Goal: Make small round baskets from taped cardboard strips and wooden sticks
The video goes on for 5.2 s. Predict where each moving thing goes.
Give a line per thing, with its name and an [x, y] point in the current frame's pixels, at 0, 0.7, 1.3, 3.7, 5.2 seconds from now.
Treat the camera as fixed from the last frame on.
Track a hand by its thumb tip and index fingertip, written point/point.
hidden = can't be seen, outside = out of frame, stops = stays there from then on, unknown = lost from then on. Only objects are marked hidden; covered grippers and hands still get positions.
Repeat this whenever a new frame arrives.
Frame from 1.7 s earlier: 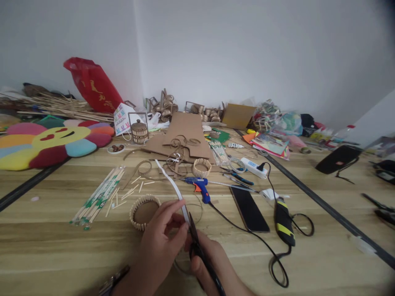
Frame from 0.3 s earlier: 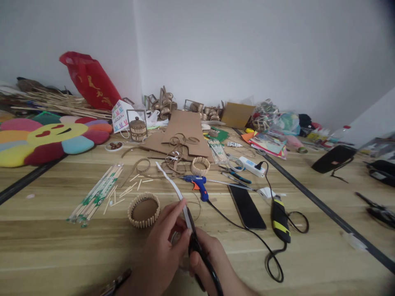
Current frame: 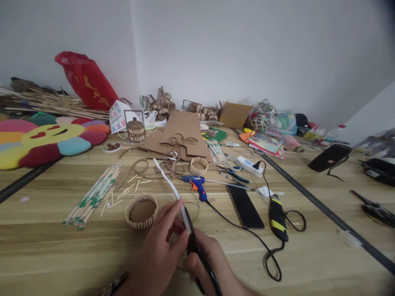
black scissors: [194, 243] [195, 244] [197, 244] [214, 222] [214, 222]
taped cardboard strip: [175, 191] [177, 192] [178, 192] [155, 212] [152, 220]
left hand: [183, 227]/[183, 200] [185, 229]/[185, 201] [186, 232]/[186, 202] [150, 245]/[160, 226] [145, 258]/[154, 238]
right hand: [190, 257]/[176, 251] [193, 256]/[177, 249] [195, 256]/[177, 245] [181, 216]/[184, 211] outside

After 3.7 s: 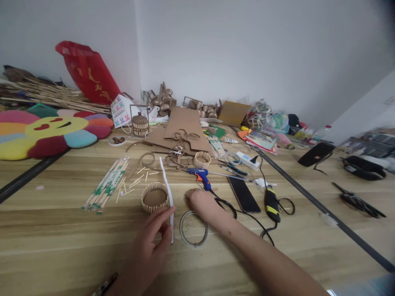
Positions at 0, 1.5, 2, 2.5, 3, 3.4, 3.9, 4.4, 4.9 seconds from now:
taped cardboard strip: [170, 197] [166, 206] [188, 197] [196, 208] [230, 227] [188, 220] [226, 231] [225, 232] [222, 229]
left hand: [168, 224]/[175, 210] [164, 235]/[169, 220] [181, 227]/[180, 229] [183, 227]/[180, 227] [186, 234]/[184, 231] [171, 218]/[170, 213] [173, 217]/[171, 218] [174, 223]/[175, 225] [174, 227]/[172, 229]
right hand: [188, 204]/[190, 200] [272, 290]/[274, 289] unknown

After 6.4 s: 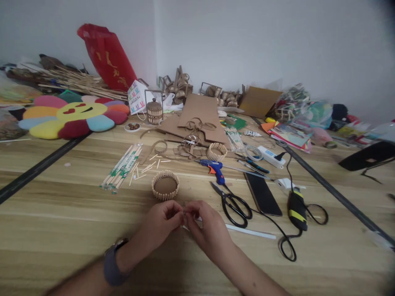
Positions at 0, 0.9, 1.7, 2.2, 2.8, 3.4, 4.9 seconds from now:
taped cardboard strip: [232, 228] [230, 224] [197, 205] [197, 194] [200, 187] [196, 201] [265, 207]
white tape backing strip: hidden hidden [199, 201] [227, 195] [257, 189] [320, 212] [319, 210]
shallow round stick basket: [165, 186] [165, 186] [165, 186] [165, 186] [165, 186] [165, 186] [168, 173]
left hand: [184, 214]/[181, 220] [182, 216]/[184, 220] [177, 204]/[174, 208] [165, 191]/[162, 195] [161, 187]/[157, 188] [163, 192]/[164, 190] [169, 176]/[175, 170]
right hand: [190, 213]/[185, 214] [190, 213]/[186, 213] [205, 195]/[205, 194] unknown

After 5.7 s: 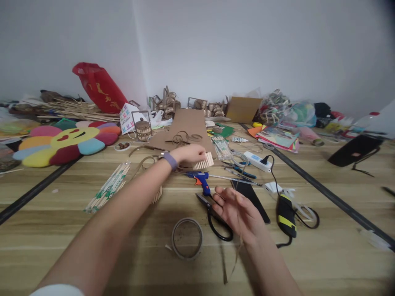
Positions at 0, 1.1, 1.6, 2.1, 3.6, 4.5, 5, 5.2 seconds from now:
taped cardboard strip: [239, 230] [207, 243] [197, 227] [172, 228] [170, 233] [167, 231] stops
taller round stick basket: [203, 161] [176, 205] [163, 205] [159, 204] [161, 208] [164, 211] stops
left hand: [207, 163]/[205, 162] [148, 194]/[161, 187] [152, 205]/[158, 189] [143, 220]/[151, 188] [149, 214]/[152, 193] [148, 208]/[155, 193] stops
right hand: [235, 195]/[228, 194] [195, 221]/[198, 223] [188, 220]/[196, 227] [172, 232]/[184, 242] [170, 241]/[182, 246] [172, 233]/[180, 242] stops

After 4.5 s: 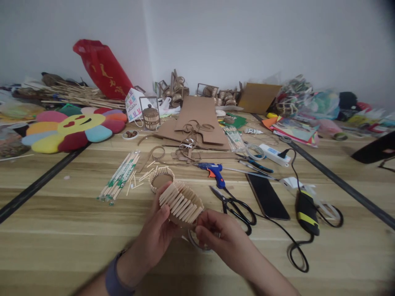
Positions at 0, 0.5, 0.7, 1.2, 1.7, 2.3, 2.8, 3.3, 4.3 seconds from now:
taped cardboard strip: [188, 225] [187, 225] [187, 226] [186, 226] [186, 229] [184, 227] [185, 225] [183, 213] [184, 224]
taller round stick basket: [181, 204] [182, 205] [182, 205] [182, 204] [182, 205] [185, 203] [184, 203] [172, 191] [177, 200]
left hand: [168, 201]/[172, 185] [168, 202]/[172, 185] [168, 203]/[172, 185] [167, 204]/[171, 185] [165, 206]/[171, 186] [168, 201]/[172, 184] [186, 222]/[172, 183] [167, 199]/[167, 179] [163, 203]/[178, 201]
right hand: [193, 227]/[201, 237] [192, 228]/[200, 236] [191, 227]/[199, 235] [190, 223]/[199, 229] [191, 225]/[195, 223] [193, 225]/[201, 230] [193, 224]/[200, 231] [198, 221]/[198, 227] [197, 224]/[203, 235]

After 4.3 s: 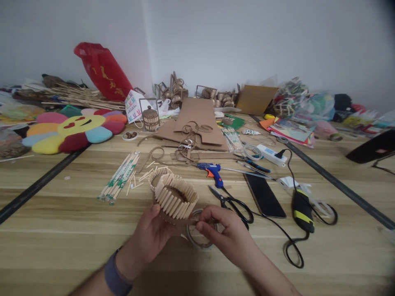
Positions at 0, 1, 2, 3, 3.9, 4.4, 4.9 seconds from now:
taped cardboard strip: [183, 222] [185, 223] [175, 225] [150, 216] [177, 213] [177, 223] [177, 232]
taller round stick basket: [176, 198] [186, 199] [181, 201] [160, 191] [165, 187] [174, 199] [181, 207]
left hand: [162, 201]/[177, 200] [168, 197]/[170, 185] [187, 221]/[167, 188] [169, 209]/[142, 179] [157, 194]/[157, 177] [156, 202]/[166, 194] [163, 210]/[182, 195]
right hand: [196, 221]/[202, 232] [196, 218]/[203, 229] [192, 223]/[192, 229] [199, 221]/[195, 198] [196, 226]/[202, 234] [196, 218]/[203, 226] [195, 217]/[201, 224]

